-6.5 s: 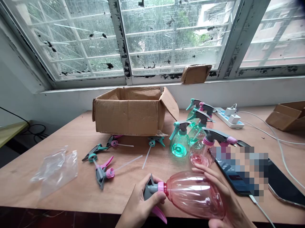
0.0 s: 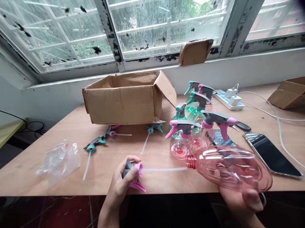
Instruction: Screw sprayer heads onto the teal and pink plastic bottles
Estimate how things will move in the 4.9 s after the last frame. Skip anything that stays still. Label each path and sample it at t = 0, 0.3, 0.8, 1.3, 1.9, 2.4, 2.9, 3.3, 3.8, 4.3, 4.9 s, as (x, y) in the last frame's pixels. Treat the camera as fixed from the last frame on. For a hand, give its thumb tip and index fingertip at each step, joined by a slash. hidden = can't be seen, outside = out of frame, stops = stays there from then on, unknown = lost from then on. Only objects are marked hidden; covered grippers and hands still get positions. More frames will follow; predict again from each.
pink plastic bottle: (230, 168) (225, 167) (203, 168) (192, 168) (191, 171) (188, 179) (191, 175) (186, 173) (190, 181) (187, 173) (184, 168)
pink and grey sprayer head: (133, 172) (131, 169) (140, 170) (151, 167) (149, 170) (148, 170) (151, 171) (148, 170) stops
left hand: (138, 164)/(138, 163) (134, 160)/(134, 166) (147, 172)/(144, 167) (157, 167)/(157, 162) (156, 171)/(155, 164) (158, 170)/(155, 167) (161, 172)/(158, 170) (157, 166)/(155, 167) (157, 167)/(156, 171) (158, 167)/(156, 170) (155, 165)/(158, 168)
right hand: (246, 182)/(235, 146) (239, 181)/(234, 148) (206, 186)/(217, 148) (199, 186)/(204, 149) (202, 188)/(200, 151) (207, 217)/(199, 154) (207, 199)/(194, 154) (204, 191)/(200, 154) (225, 188)/(196, 161) (208, 190)/(196, 152) (210, 203)/(203, 152)

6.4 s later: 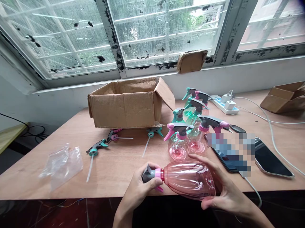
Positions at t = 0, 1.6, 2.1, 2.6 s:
pink plastic bottle: (190, 179) hidden (188, 190) (199, 181)
pink and grey sprayer head: (152, 175) hidden hidden (197, 168)

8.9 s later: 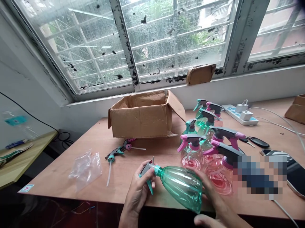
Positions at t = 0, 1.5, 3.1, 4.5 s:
teal plastic bottle: (182, 186) outside hidden outside
teal and grey sprayer head: (149, 172) outside outside outside
left hand: (155, 168)/(151, 162) outside outside outside/(167, 227)
right hand: (198, 207)/(192, 170) outside/(233, 220) unknown

